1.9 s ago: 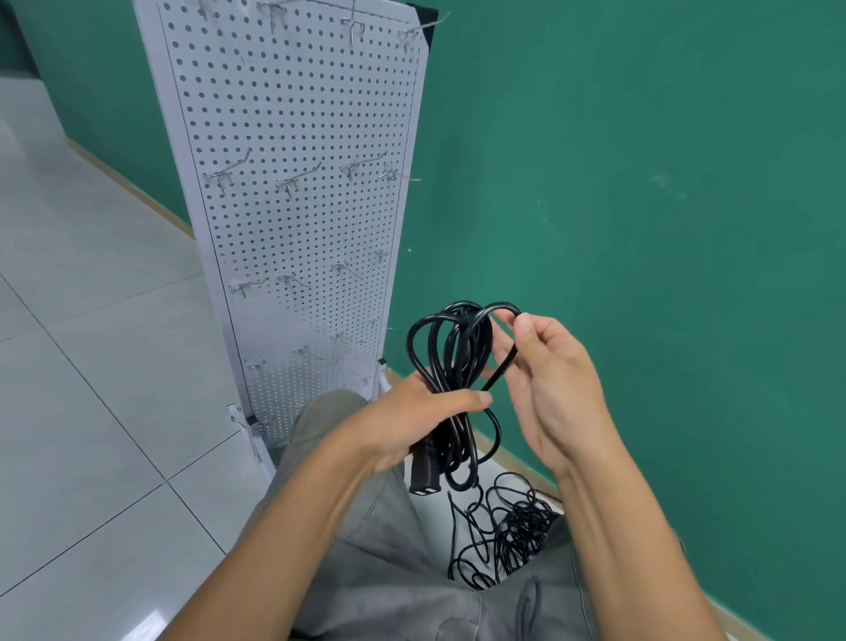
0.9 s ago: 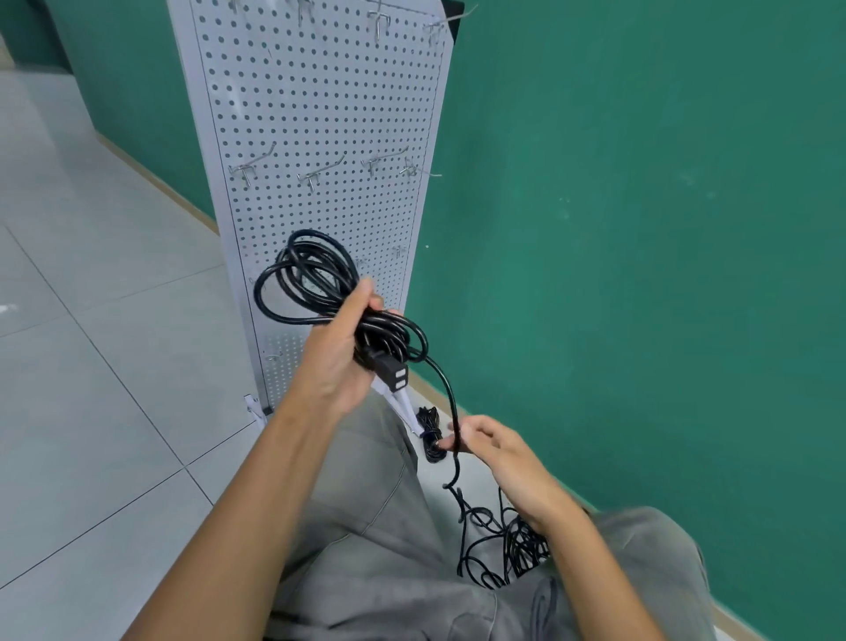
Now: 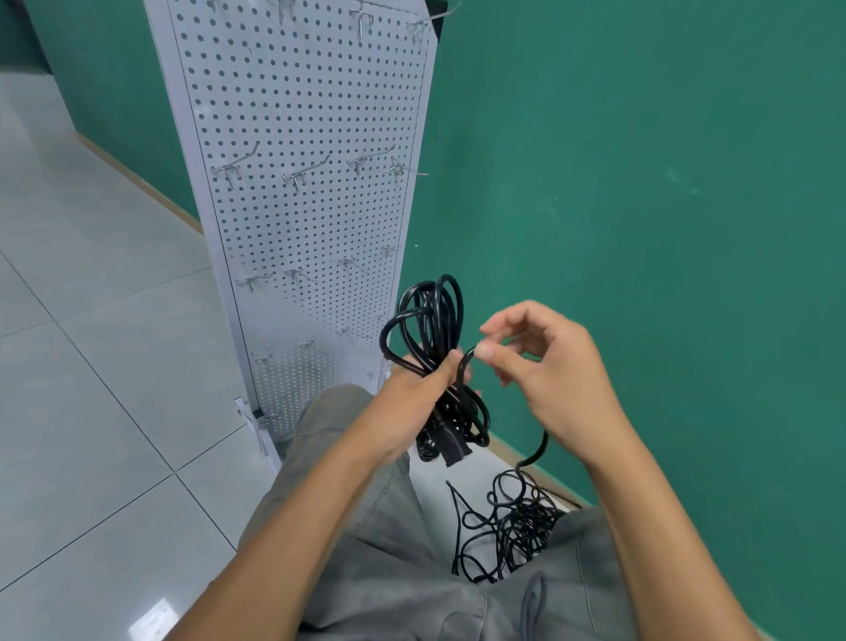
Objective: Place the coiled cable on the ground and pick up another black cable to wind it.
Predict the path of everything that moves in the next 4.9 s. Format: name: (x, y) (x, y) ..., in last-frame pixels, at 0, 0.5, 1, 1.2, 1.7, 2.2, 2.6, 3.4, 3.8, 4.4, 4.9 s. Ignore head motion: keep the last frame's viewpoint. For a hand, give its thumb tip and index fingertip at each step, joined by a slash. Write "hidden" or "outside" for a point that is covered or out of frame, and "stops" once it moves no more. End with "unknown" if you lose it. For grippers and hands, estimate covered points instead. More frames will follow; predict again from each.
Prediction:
thick black power cable: (439, 367) (454, 368) (374, 315) (381, 319) (425, 352) (435, 364) (407, 338) (320, 315) (435, 370) (459, 397) (476, 408)
left hand: (475, 346)/(479, 369) (514, 396)/(493, 381) (415, 324)/(404, 314) (423, 329)/(409, 319) (462, 348)/(484, 331) (469, 353)/(487, 354) (433, 315)/(444, 336) (341, 286)/(346, 322) (464, 357)/(461, 382) (498, 411)/(466, 423) (511, 431)/(508, 431)
right hand: (477, 349)/(485, 339) (474, 340)/(501, 329) (472, 425)/(471, 413) (458, 417)/(452, 410) (499, 355)/(475, 339) (484, 354)/(457, 315) (498, 354)/(449, 346) (467, 434)/(437, 423) (471, 387)/(465, 375) (506, 348)/(506, 329) (488, 369)/(495, 328)

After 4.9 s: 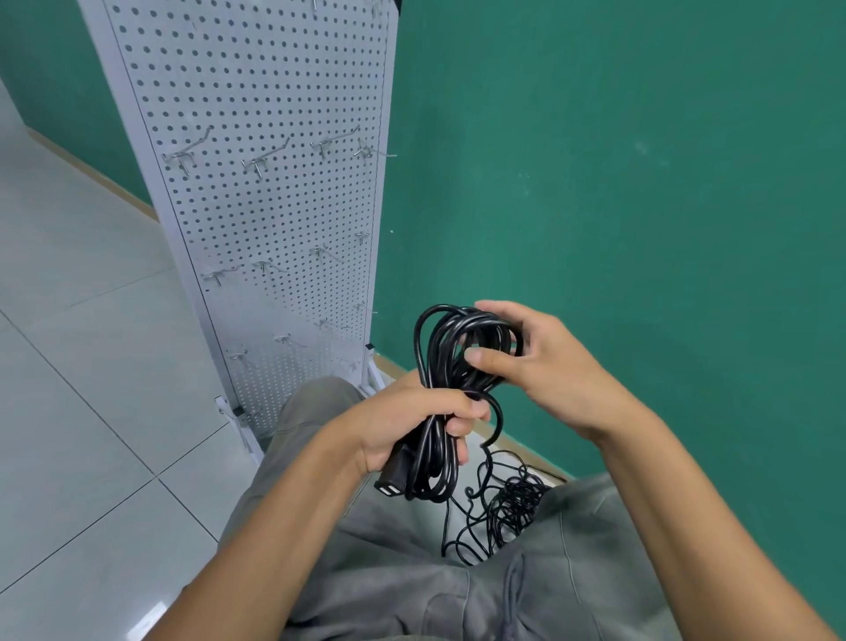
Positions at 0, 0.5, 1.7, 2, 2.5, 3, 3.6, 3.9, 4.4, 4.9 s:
thick black power cable: (449, 391) (454, 393) (475, 400) (477, 395) (501, 398) (479, 401) (489, 395) (471, 397) (460, 380) (392, 337)
left hand: (485, 412)/(483, 413) (485, 418)/(499, 421) (518, 423)/(502, 424) (509, 404)/(459, 377) (521, 396)/(489, 370) (529, 414)/(494, 425) (506, 395)/(471, 362) (511, 413)/(470, 411) (499, 375)/(467, 397) (426, 317)/(404, 339)
right hand: (460, 351)/(467, 309) (486, 358)/(486, 344) (462, 326)/(492, 341) (448, 325)/(456, 333) (483, 307)/(481, 309) (481, 307)/(467, 318) (462, 310)/(467, 305) (461, 312)/(456, 321) (443, 273)/(440, 287) (467, 361)/(439, 381)

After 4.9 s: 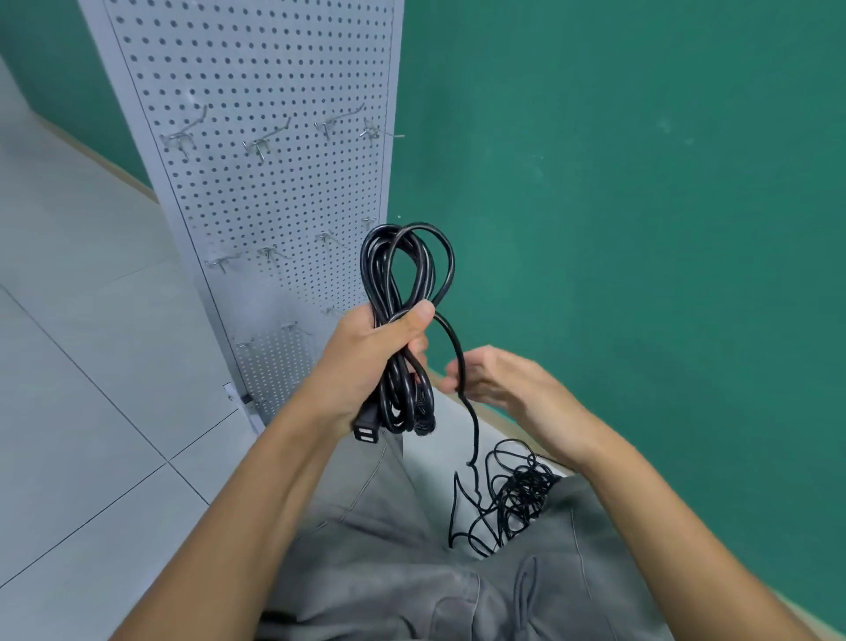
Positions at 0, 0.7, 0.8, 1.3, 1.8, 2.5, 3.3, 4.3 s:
thick black power cable: (400, 328) (402, 323) (413, 328) (423, 338) (415, 334) (440, 349) (360, 318) (415, 336)
left hand: (436, 307)/(413, 330) (442, 304)/(420, 340) (455, 312)/(431, 350) (465, 320)/(475, 305) (456, 316)/(463, 310) (481, 354)/(480, 358) (385, 288)/(386, 311) (444, 310)/(464, 328)
right hand: (479, 353)/(449, 373) (500, 312)/(484, 335) (496, 305)/(478, 330) (481, 279)/(469, 309) (457, 288)/(443, 311) (481, 250)/(485, 265) (421, 437)/(418, 423) (432, 314)/(455, 308)

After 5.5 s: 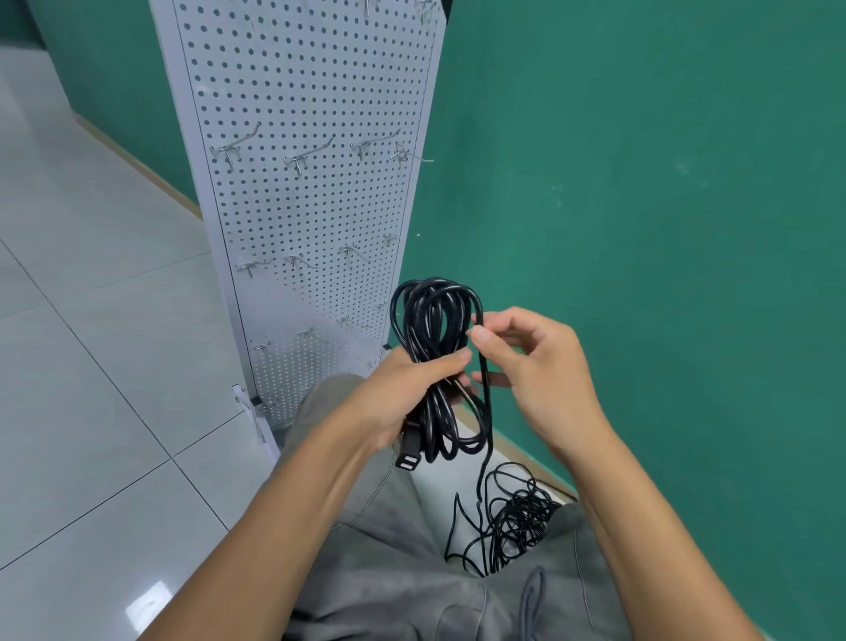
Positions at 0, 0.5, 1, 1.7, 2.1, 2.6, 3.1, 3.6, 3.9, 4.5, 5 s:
thick black power cable: (440, 365) (446, 370) (388, 331) (328, 312) (428, 344) (440, 352) (422, 346) (448, 364) (455, 372) (434, 347) (328, 302)
left hand: (471, 353)/(479, 351) (488, 371)/(492, 352) (423, 311)/(426, 331) (359, 290)/(372, 315) (444, 302)/(463, 334) (478, 349)/(469, 366) (471, 352)/(456, 356) (484, 356)/(487, 346) (495, 372)/(505, 356) (475, 341)/(472, 360) (361, 283)/(364, 302)
right hand: (475, 333)/(474, 350) (461, 326)/(476, 339) (475, 388)/(425, 442) (454, 374)/(421, 362) (433, 360)/(468, 322) (488, 345)/(488, 338) (516, 371)/(511, 381) (475, 333)/(487, 348) (489, 334)/(499, 348) (496, 320)/(456, 333) (463, 429)/(456, 445)

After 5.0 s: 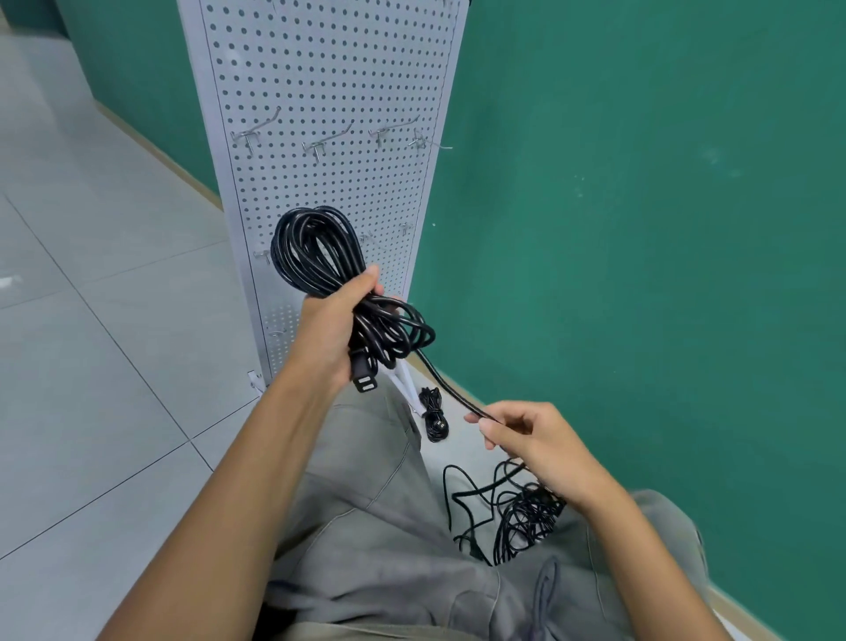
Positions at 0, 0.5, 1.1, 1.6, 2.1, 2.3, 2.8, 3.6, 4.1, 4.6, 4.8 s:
thick black power cable: (346, 288) (417, 329) (473, 356) (507, 383) (531, 392) (531, 395) (548, 419) (531, 391) (523, 373) (536, 384) (533, 383)
left hand: (380, 270)/(382, 289) (448, 309)/(442, 335) (522, 364)/(521, 352) (531, 410)/(526, 401) (566, 415)/(572, 396) (567, 418)/(569, 401) (569, 430)/(564, 369) (550, 390)/(510, 361) (555, 397)/(555, 376) (568, 410)/(564, 398) (563, 412)/(551, 422)
right hand: (479, 418)/(472, 434) (483, 365)/(477, 364) (502, 345)/(511, 330) (510, 318)/(532, 342) (537, 287)/(556, 321) (513, 285)/(560, 320) (517, 335)/(540, 358) (496, 309)/(548, 326) (511, 276)/(497, 288) (507, 288)/(527, 317) (503, 289)/(530, 319)

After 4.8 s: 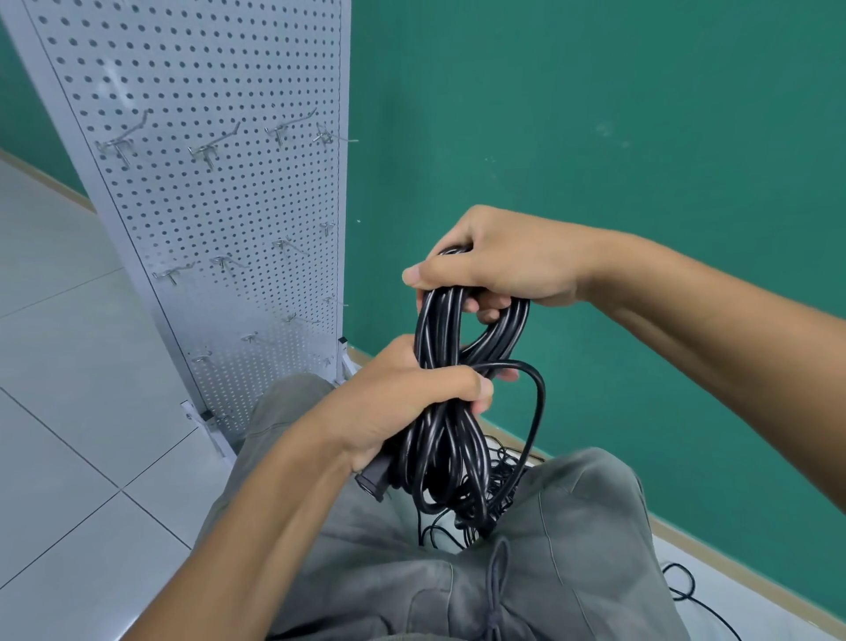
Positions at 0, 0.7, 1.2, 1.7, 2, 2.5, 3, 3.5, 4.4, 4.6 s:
thick black power cable: (453, 373) (359, 328) (439, 320) (523, 371) (536, 376) (494, 358) (478, 332) (482, 349) (505, 375) (513, 398)
left hand: (484, 396)/(476, 407) (403, 313)/(381, 329) (487, 328)/(499, 307) (542, 408)/(526, 394) (553, 418)/(526, 394) (522, 365)/(507, 365) (513, 337)/(498, 339) (503, 295)/(523, 332) (532, 417)/(526, 413) (517, 434)/(501, 423)
right hand: (410, 282)/(445, 308) (464, 321)/(454, 360) (530, 282)/(507, 368) (527, 184)/(514, 296) (459, 194)/(499, 278) (492, 285)/(518, 308) (499, 293)/(528, 332) (516, 339)/(530, 376) (523, 332)/(526, 368) (485, 266)/(532, 355)

